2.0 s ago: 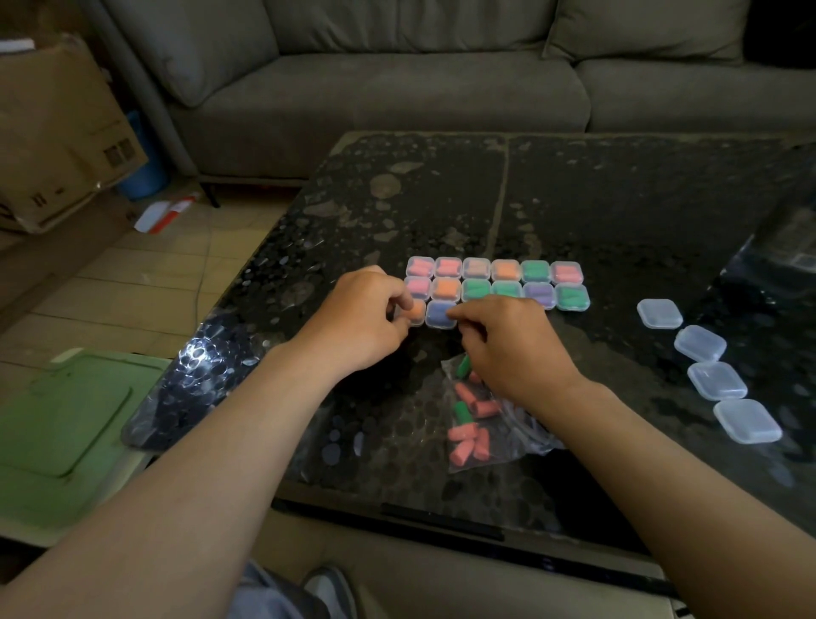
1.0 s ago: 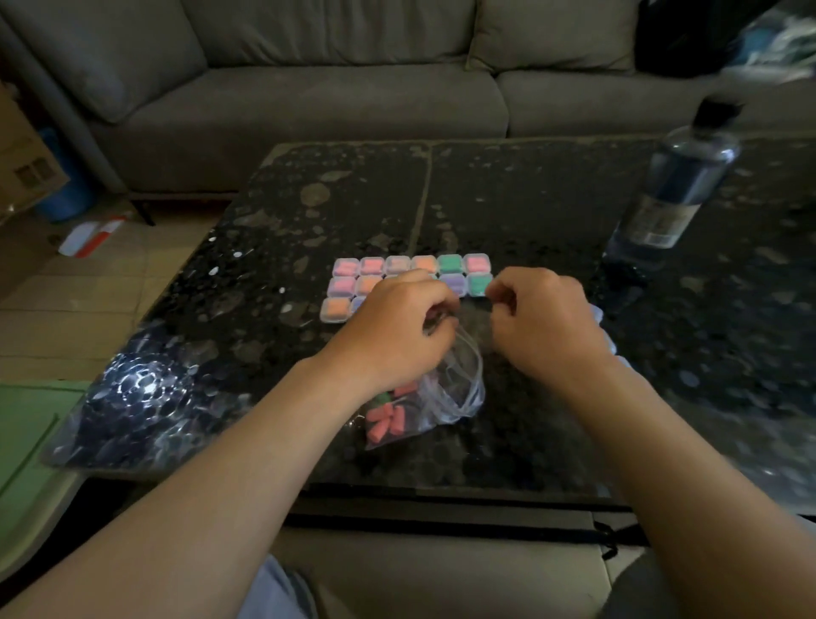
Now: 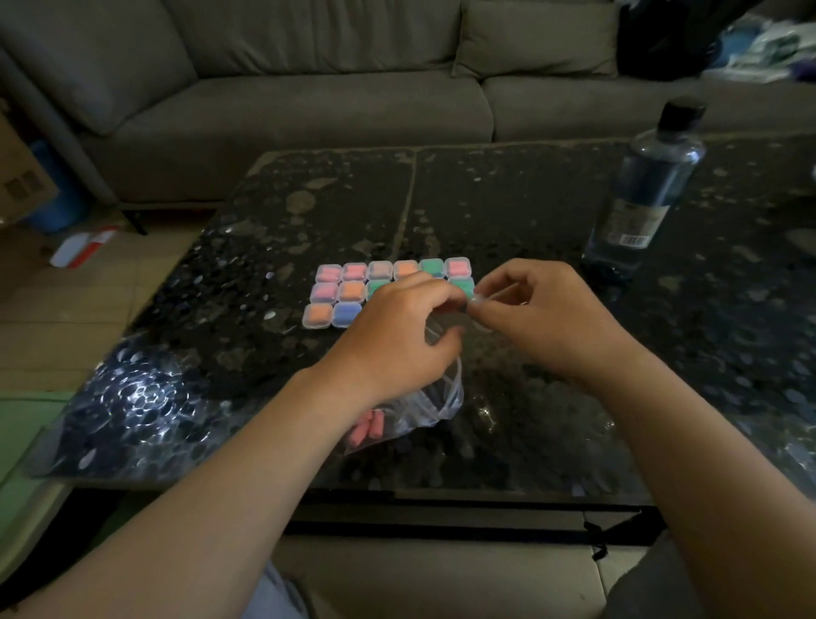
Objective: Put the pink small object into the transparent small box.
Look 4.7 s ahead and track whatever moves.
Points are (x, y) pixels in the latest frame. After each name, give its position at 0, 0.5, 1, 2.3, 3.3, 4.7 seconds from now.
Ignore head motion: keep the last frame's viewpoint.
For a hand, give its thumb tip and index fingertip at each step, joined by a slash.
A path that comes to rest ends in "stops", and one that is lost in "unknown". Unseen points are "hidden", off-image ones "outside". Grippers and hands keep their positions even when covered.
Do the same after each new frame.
small clear hinged box: (477, 301) (429, 308) (423, 309) (403, 325) (360, 364) (365, 363)
clear zip bag of earplugs: (411, 403) (411, 403) (411, 403) (411, 403) (394, 399) (392, 399)
left hand: (458, 327)/(467, 303) (419, 319)/(420, 294) (424, 325)/(410, 306) (381, 286)/(397, 312) (354, 355)/(360, 362) (358, 354)/(361, 363)
right hand: (466, 301)/(473, 296) (442, 316)/(429, 298) (429, 334)/(418, 298) (407, 357)/(395, 320) (412, 370)/(409, 392) (409, 378)/(418, 396)

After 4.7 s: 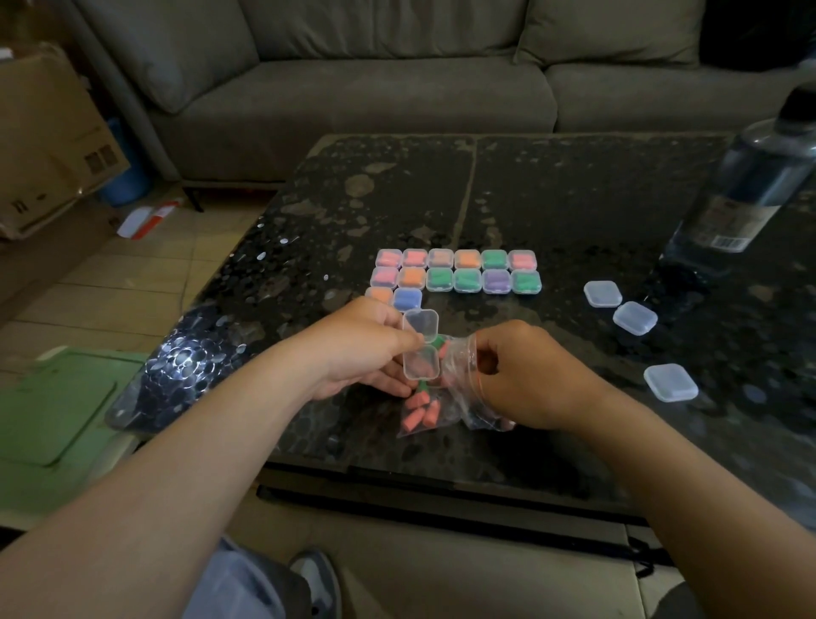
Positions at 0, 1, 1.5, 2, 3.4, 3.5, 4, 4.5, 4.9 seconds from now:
small clear hinged box: (421, 351) (452, 326) (457, 342) (457, 350) (469, 317) (463, 320) (435, 332) (433, 333) (433, 325)
clear zip bag of earplugs: (449, 389) (468, 384) (491, 368) (501, 352) (483, 387) (483, 387) (490, 373) (466, 383) (462, 386)
pink foam earplug: hidden (496, 342) (507, 310) (532, 284) (474, 315) (473, 316) (441, 327) (438, 329) (440, 320)
left hand: (420, 341)/(422, 349) (448, 313)/(444, 328) (457, 327)/(455, 339) (455, 335)/(454, 347) (470, 321)/(469, 321) (470, 325)/(465, 323) (444, 325)/(436, 322) (440, 330)/(429, 323) (441, 320)/(429, 323)
right hand: (473, 369)/(483, 388) (495, 338)/(493, 335) (510, 304)/(512, 305) (542, 278)/(534, 286) (472, 320)/(473, 311) (483, 314)/(479, 308) (530, 338)/(522, 326) (493, 347)/(485, 376) (486, 368)/(481, 387)

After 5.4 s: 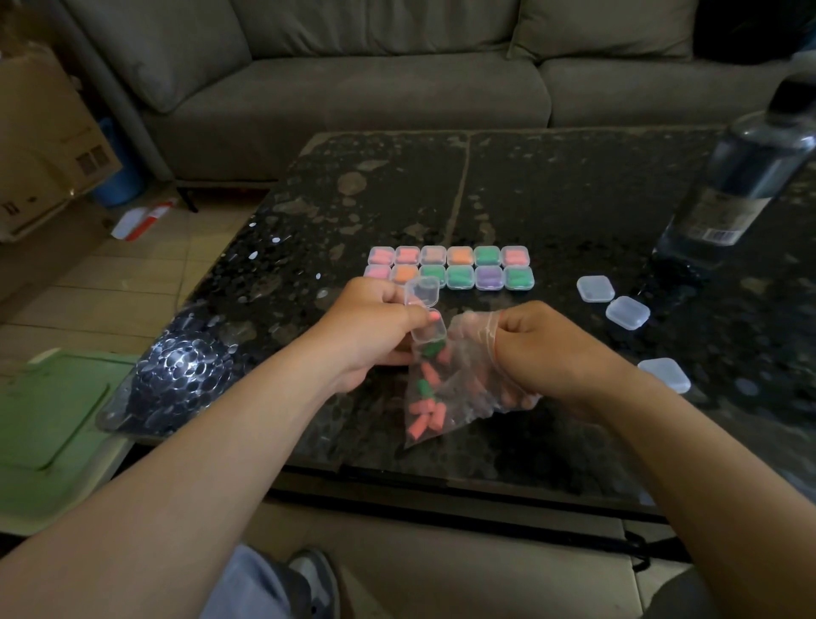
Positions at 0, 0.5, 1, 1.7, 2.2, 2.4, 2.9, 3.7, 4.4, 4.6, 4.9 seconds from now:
small clear hinged box: (426, 318) (430, 324) (431, 325) (436, 317) (432, 305) (427, 300) (429, 303) (434, 302) (421, 305) (413, 303) (401, 280)
clear zip bag of earplugs: (459, 379) (452, 391) (449, 391) (441, 383) (438, 373) (437, 370) (438, 370) (441, 366) (461, 374) stops
pink foam earplug: (433, 315) (437, 324) (439, 324) (443, 319) (437, 309) (432, 304) (433, 306) (429, 308) (426, 310) (417, 307) (405, 283)
pink foam earplug: hidden hidden hidden hidden hidden hidden hidden (461, 334) (489, 347) (492, 353) (494, 353)
left hand: (434, 316)/(428, 314) (438, 325)/(439, 323) (439, 323)/(440, 321) (442, 315)/(444, 311) (429, 299)/(437, 298) (422, 301)/(432, 295) (424, 300)/(433, 297) (429, 302)/(436, 302) (416, 302)/(421, 300) (409, 299)/(413, 300) (394, 283)/(401, 280)
right hand: (473, 331)/(465, 372) (475, 356)/(464, 366) (441, 363)/(455, 369) (441, 360)/(452, 364) (444, 343)/(452, 349) (447, 338)/(450, 343) (440, 340)/(448, 342) (460, 329)/(460, 339) (493, 333)/(491, 349) (504, 343)/(497, 360) (509, 344)/(494, 356)

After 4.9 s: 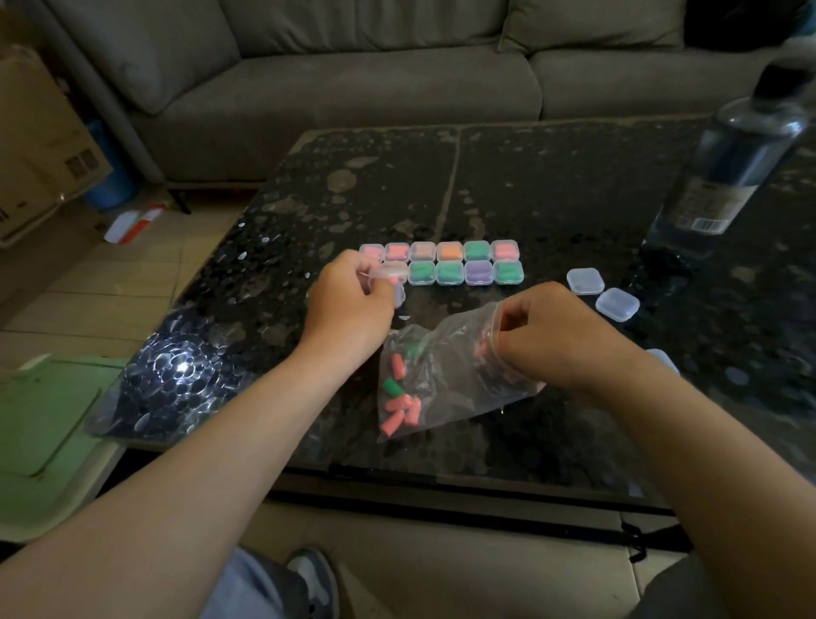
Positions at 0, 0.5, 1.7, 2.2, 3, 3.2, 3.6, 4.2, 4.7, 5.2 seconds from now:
small clear hinged box: (389, 277) (432, 313) (458, 307) (456, 299) (463, 305) (464, 305) (462, 305) (457, 309) (427, 296) (427, 287)
pink foam earplug: (393, 279) (436, 305) (459, 298) (452, 294) (461, 302) (461, 302) (460, 303) (457, 307) (427, 292) (427, 284)
pink foam earplug: (482, 348) (484, 343) (464, 310) (461, 304) (466, 309) (466, 308) (464, 309) (460, 313) (430, 300) (429, 290)
left hand: (382, 280)/(388, 277) (437, 304)/(433, 307) (462, 304)/(460, 300) (450, 274)/(464, 281) (477, 307)/(466, 292) (474, 307)/(465, 292) (476, 307)/(464, 292) (469, 311)/(459, 296) (436, 299)/(432, 289) (393, 290)/(393, 284)
right hand: (498, 339)/(483, 351) (499, 337)/(485, 339) (469, 309)/(463, 304) (489, 290)/(474, 280) (461, 298)/(465, 298) (457, 300)/(468, 292) (454, 299)/(466, 288) (450, 302)/(458, 295) (430, 310)/(428, 276) (423, 293)/(430, 270)

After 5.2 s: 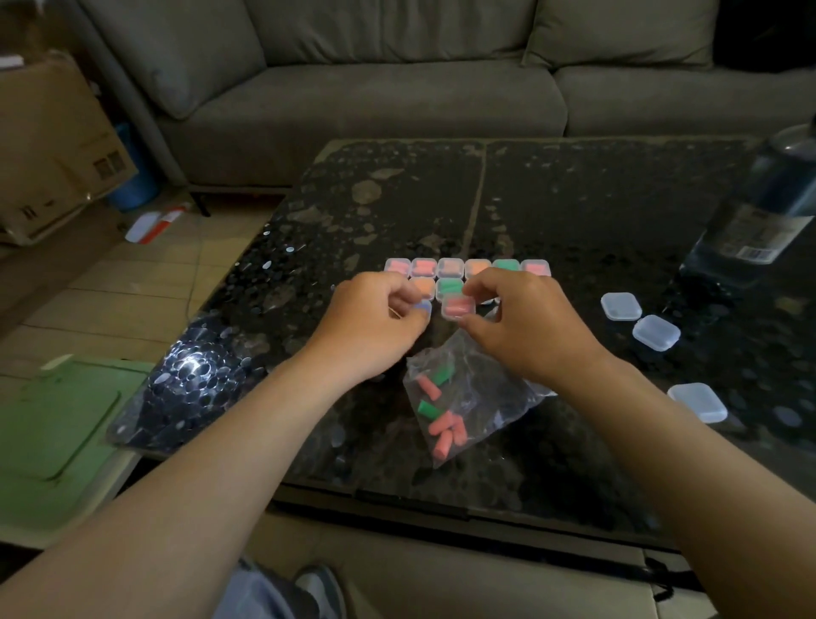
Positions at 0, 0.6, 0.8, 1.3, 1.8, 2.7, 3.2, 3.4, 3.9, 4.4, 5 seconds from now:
small clear hinged box: (655, 333) (655, 333) (655, 333) (655, 333) (655, 333) (647, 328) (576, 323) (540, 314) (522, 313) (519, 317) (497, 317)
clear zip bag of earplugs: (471, 396) (471, 396) (471, 396) (471, 396) (461, 404) (498, 403) stops
left hand: (423, 308)/(424, 302) (437, 354)/(437, 357) (438, 358)/(438, 361) (438, 360)/(441, 359) (421, 347)/(440, 352) (495, 337)/(504, 339) (513, 325)/(524, 322) (521, 306)/(533, 304) (521, 331)/(537, 295) (508, 323)/(518, 295) (480, 283)/(486, 287)
right hand: (454, 312)/(460, 288) (448, 322)/(451, 304) (448, 321)/(447, 305) (447, 321)/(449, 299) (461, 324)/(460, 307) (649, 332)/(659, 319) (560, 330)/(563, 302) (521, 340)/(530, 295) (523, 318)/(522, 294) (521, 335)/(514, 297) (506, 344)/(505, 294)

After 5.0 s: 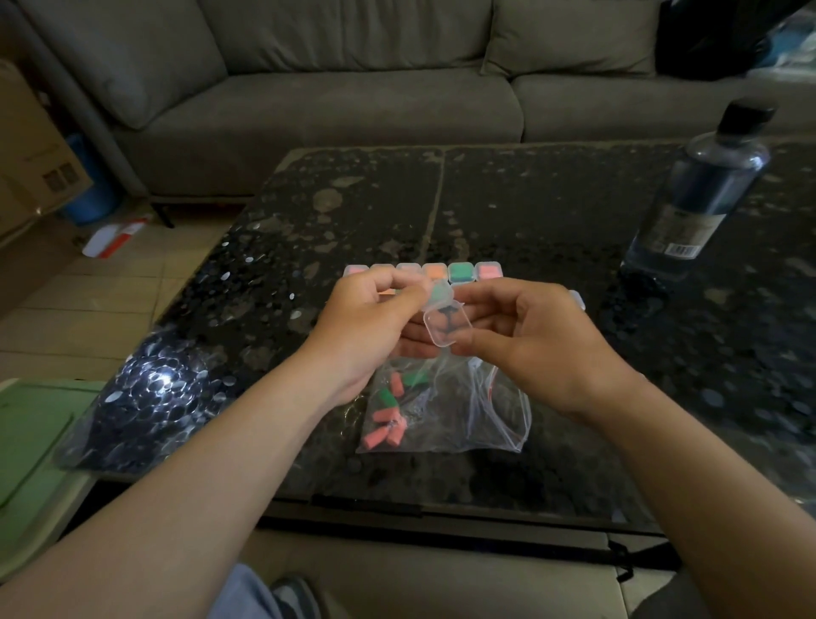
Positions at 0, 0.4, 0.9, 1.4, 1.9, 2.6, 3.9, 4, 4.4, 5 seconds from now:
small clear hinged box: (445, 319) (417, 320) (391, 347) (390, 352) (395, 353) (398, 356) (406, 342) (414, 345) (430, 346) (426, 349)
clear zip bag of earplugs: (447, 403) (447, 403) (447, 398) (427, 392) (414, 401) (401, 412) (437, 404) stops
pink foam earplug: (396, 383) (396, 383) (396, 383) (396, 383) (396, 383) hidden (445, 332) (435, 341) (429, 347) (433, 347)
left hand: (428, 287)/(434, 290) (417, 315)/(411, 295) (391, 341)/(391, 335) (399, 347)/(395, 340) (406, 351)/(401, 342) (407, 354)/(402, 341) (410, 337)/(405, 307) (415, 333)/(413, 304) (429, 333)/(427, 302) (434, 349)/(425, 311)
right hand: (453, 345)/(452, 296) (500, 334)/(487, 325) (495, 375)/(500, 368) (446, 370)/(437, 385) (420, 382)/(419, 401) (419, 378)/(422, 395) (443, 337)/(444, 331) (435, 344)/(432, 336) (428, 351)/(424, 340) (441, 345)/(432, 340)

